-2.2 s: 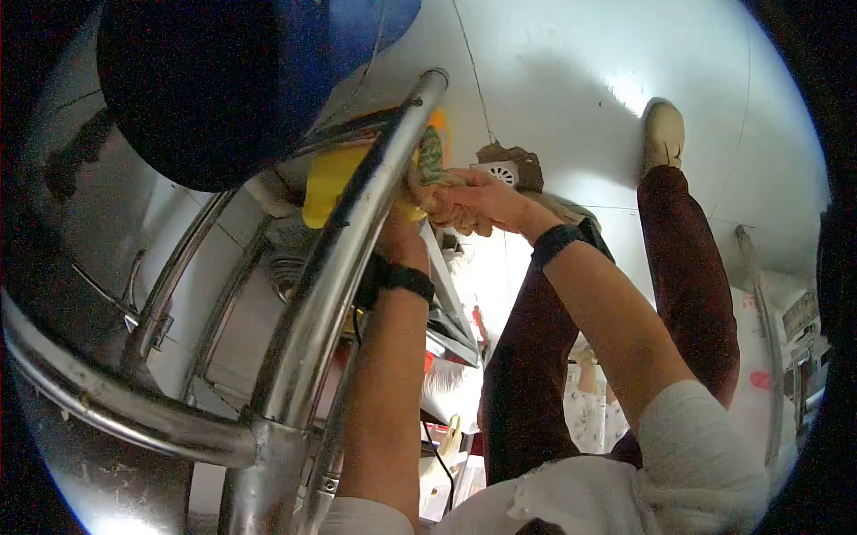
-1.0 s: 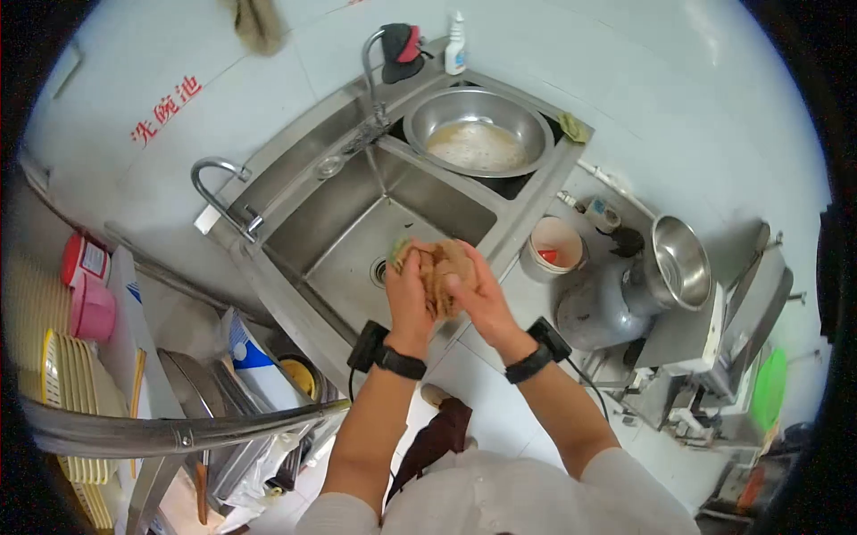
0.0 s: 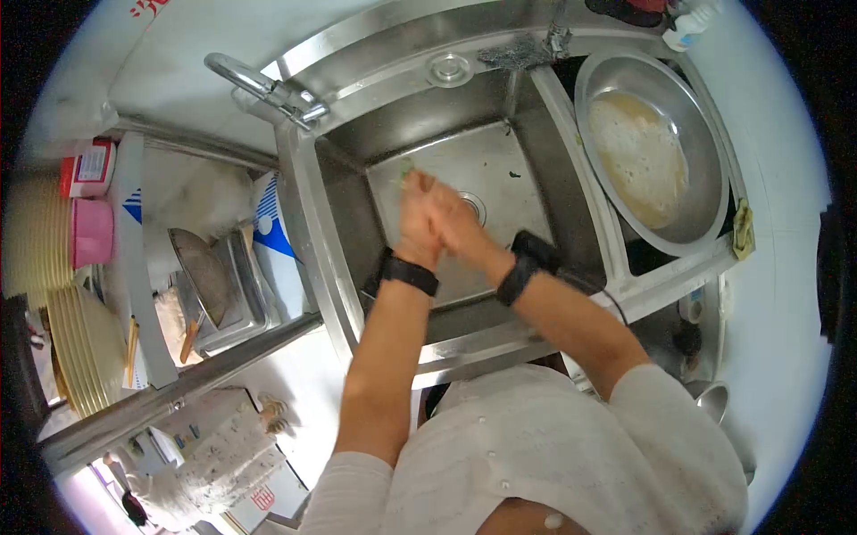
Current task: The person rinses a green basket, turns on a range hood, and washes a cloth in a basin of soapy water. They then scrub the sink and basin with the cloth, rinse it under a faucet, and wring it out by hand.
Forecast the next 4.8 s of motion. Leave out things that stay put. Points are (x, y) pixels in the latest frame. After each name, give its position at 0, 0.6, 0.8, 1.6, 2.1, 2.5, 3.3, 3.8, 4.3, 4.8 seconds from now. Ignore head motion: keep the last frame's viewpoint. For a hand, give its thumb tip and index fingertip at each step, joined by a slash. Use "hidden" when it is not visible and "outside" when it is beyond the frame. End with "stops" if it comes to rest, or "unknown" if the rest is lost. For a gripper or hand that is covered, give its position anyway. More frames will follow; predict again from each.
tan and green cloth bundle: (412, 179) (443, 212) (417, 214) (440, 230) (439, 231) (458, 246) (449, 235) (451, 266) (401, 190) (371, 146)
left hand: (420, 180)/(434, 173) (435, 211)/(448, 200) (440, 226)/(447, 211) (420, 223)/(429, 212) (434, 250)/(439, 242) (405, 211)/(422, 212) (407, 220)/(430, 214) (415, 217)/(428, 216) (346, 130)/(334, 124) (317, 103)/(315, 102)
right hand: (427, 189)/(423, 184) (435, 191)/(428, 187) (432, 196)/(427, 187) (458, 195)/(448, 205) (436, 228)/(429, 219) (472, 266)/(461, 247) (454, 208)/(454, 212) (425, 218)/(426, 222) (410, 184)/(397, 187) (381, 151)/(380, 151)

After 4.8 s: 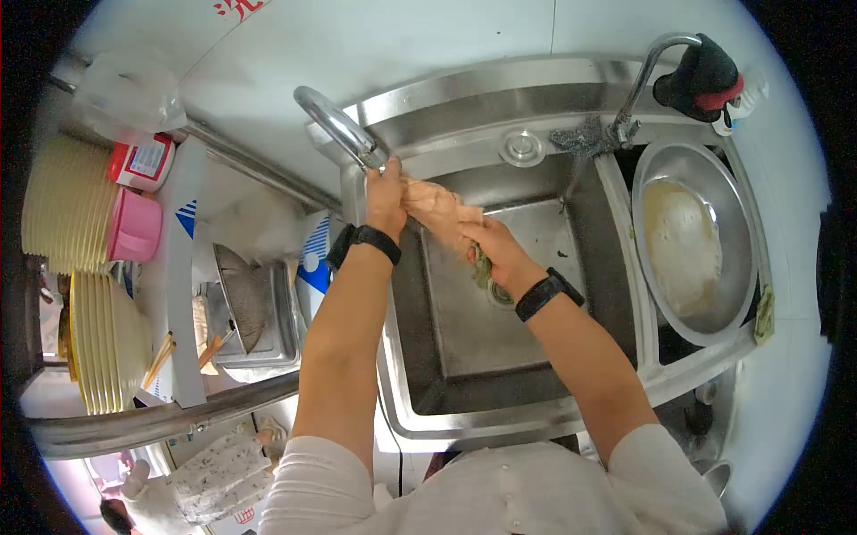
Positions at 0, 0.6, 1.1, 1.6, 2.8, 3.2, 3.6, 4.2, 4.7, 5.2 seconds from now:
tan and green cloth bundle: (446, 217) (442, 268) (441, 245) (448, 235) (449, 249) (450, 240) (447, 234) (441, 225) stops
left hand: (396, 160)/(393, 157) (437, 231)/(442, 236) (405, 206)/(421, 210) (408, 233)/(424, 234) (422, 226)/(433, 227) (420, 218)/(440, 221) (437, 226)/(450, 220) (438, 215)/(444, 214) (398, 206)/(414, 205) (373, 199)/(394, 200)
right hand: (459, 227)/(455, 225) (431, 240)/(432, 237) (427, 216)/(422, 216) (465, 213)/(454, 218) (439, 219)/(439, 226) (444, 212)/(448, 212) (428, 221)/(428, 213) (447, 202)/(446, 204) (447, 208)/(438, 210) (459, 240)/(453, 232)

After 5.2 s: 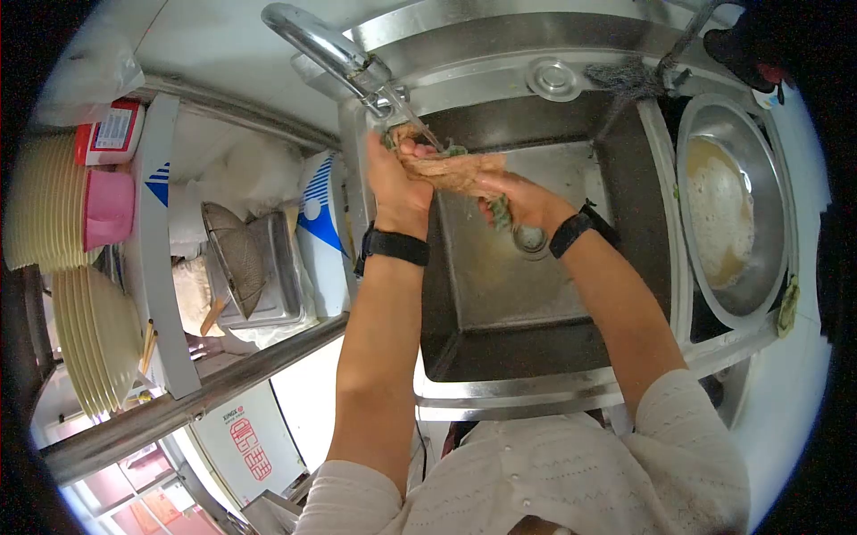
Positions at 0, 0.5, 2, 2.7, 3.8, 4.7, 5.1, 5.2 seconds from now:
tan and green cloth bundle: (453, 170) (473, 187) (468, 179) (438, 176) (465, 155) (451, 154) (442, 148) (455, 149)
left hand: (375, 135)/(401, 136) (429, 166)/(458, 160) (445, 149)/(458, 148) (431, 153)/(441, 156) (462, 157)/(477, 149) (403, 136)/(409, 134) (384, 142)/(383, 120) (401, 157)/(405, 136)
right hand: (480, 182)/(473, 173) (464, 165)/(474, 157) (460, 163)/(465, 150) (436, 168)/(450, 150) (449, 158)/(462, 153) (492, 127)/(468, 121) (475, 164)/(467, 154) (474, 155)/(468, 131)

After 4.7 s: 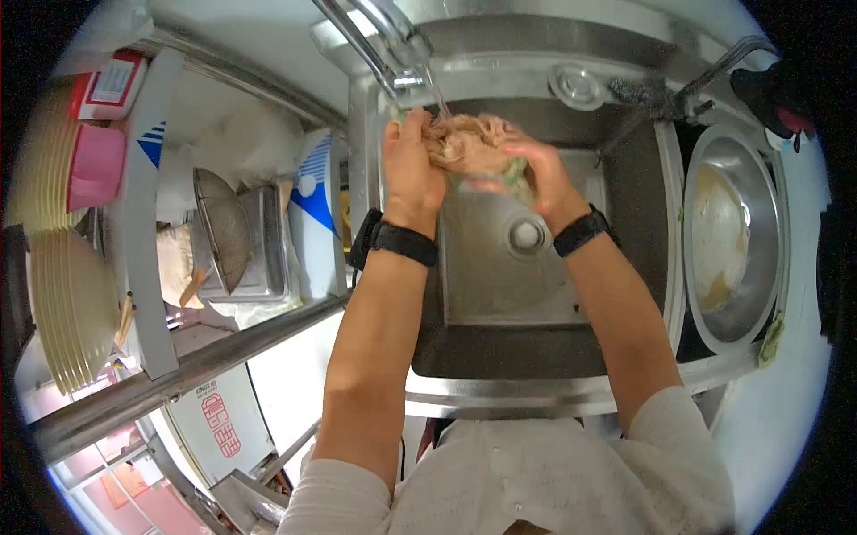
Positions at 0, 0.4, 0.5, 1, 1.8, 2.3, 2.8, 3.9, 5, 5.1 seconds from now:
tan and green cloth bundle: (470, 146) (461, 138) (474, 142) (490, 170) (480, 156) (455, 157) (477, 168) (468, 159) (470, 200) (465, 201)
large stainless steel basin: (731, 239) (731, 239) (731, 239) (731, 239) (731, 239) (731, 239) (731, 239) (747, 243) (809, 302) (804, 289)
left hand: (421, 120)/(427, 119) (402, 123)/(403, 101) (416, 141)/(422, 121) (436, 121)/(438, 124) (413, 140)/(436, 131) (438, 138)/(455, 138) (455, 146)/(484, 154) (424, 126)/(440, 133) (431, 165)/(442, 174) (427, 167)/(438, 180)
right hand: (520, 125)/(492, 115) (493, 159)/(483, 148) (495, 151)/(490, 125) (514, 183)/(507, 156) (476, 145)/(476, 137) (444, 146)/(451, 142) (483, 144)/(486, 149) (801, 328)/(804, 318) unknown

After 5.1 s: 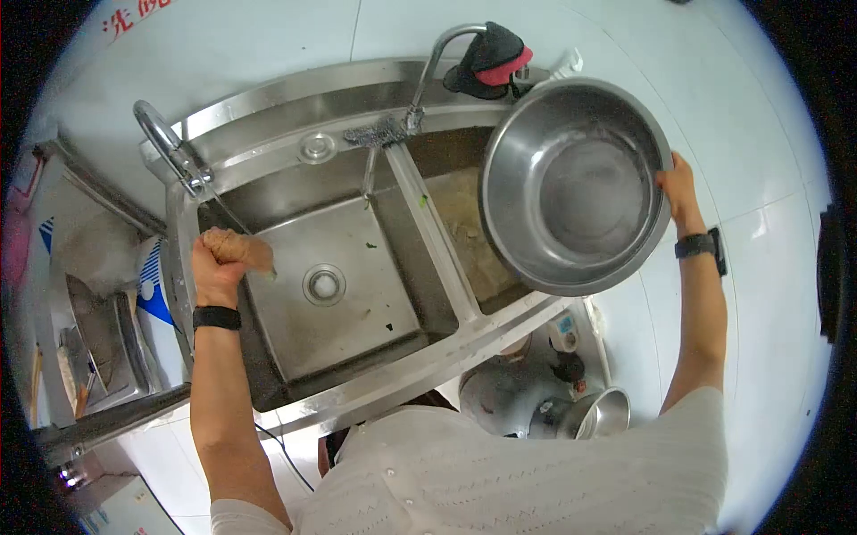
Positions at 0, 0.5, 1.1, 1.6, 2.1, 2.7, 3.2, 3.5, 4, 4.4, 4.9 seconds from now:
tan and green cloth bundle: (240, 250) (243, 250) (253, 241) (232, 262) (221, 305) (244, 309) (280, 311) (302, 306) (467, 230) (500, 196) (461, 211)
large stainless steel basin: (577, 186) (514, 189) (502, 203) stops
chrome faucet lever: (414, 122) (414, 122) (414, 122) (414, 122) (414, 122) (416, 119) (399, 120) (394, 126) stops
left hand: (212, 233)/(219, 240) (209, 231)/(216, 234) (220, 224)/(224, 233) (203, 246)/(209, 242) (198, 294)/(204, 289) (220, 298)/(228, 294) (249, 295)/(259, 292) (270, 288)/(281, 286) (446, 188)/(467, 195) (472, 196)/(463, 202) (465, 217)/(461, 223)
right hand: (657, 174)/(656, 159) (602, 219)/(603, 213) (484, 167)/(487, 145) (411, 121)/(422, 100) (220, 176)/(211, 180) (397, 126)/(405, 107) (387, 132)/(389, 120) (385, 138)/(386, 123) (470, 262)/(471, 216) (501, 224)/(504, 203) (471, 237)/(466, 225)

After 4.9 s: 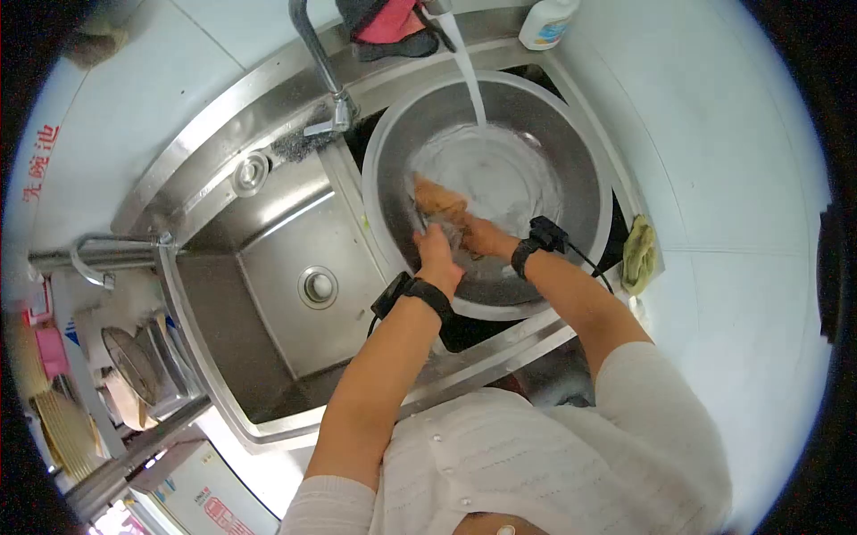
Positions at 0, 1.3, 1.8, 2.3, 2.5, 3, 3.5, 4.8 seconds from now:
tan and green cloth bundle: (441, 205) (446, 226) (453, 204) (474, 239) (472, 227) (441, 197) (451, 205) (458, 179)
left hand: (435, 220)/(439, 223) (428, 225)/(437, 224) (422, 228)/(417, 228) (446, 202)/(463, 202) (454, 194)/(466, 194) (434, 200)/(438, 203) (432, 220)/(446, 218) (314, 116)/(309, 118)
right hand: (460, 234)/(455, 217) (475, 238)/(477, 227) (467, 235)/(458, 212) (464, 218)/(456, 229) (464, 211)/(464, 210) (463, 230)/(458, 207) (473, 238)/(468, 223) (483, 231)/(472, 198)

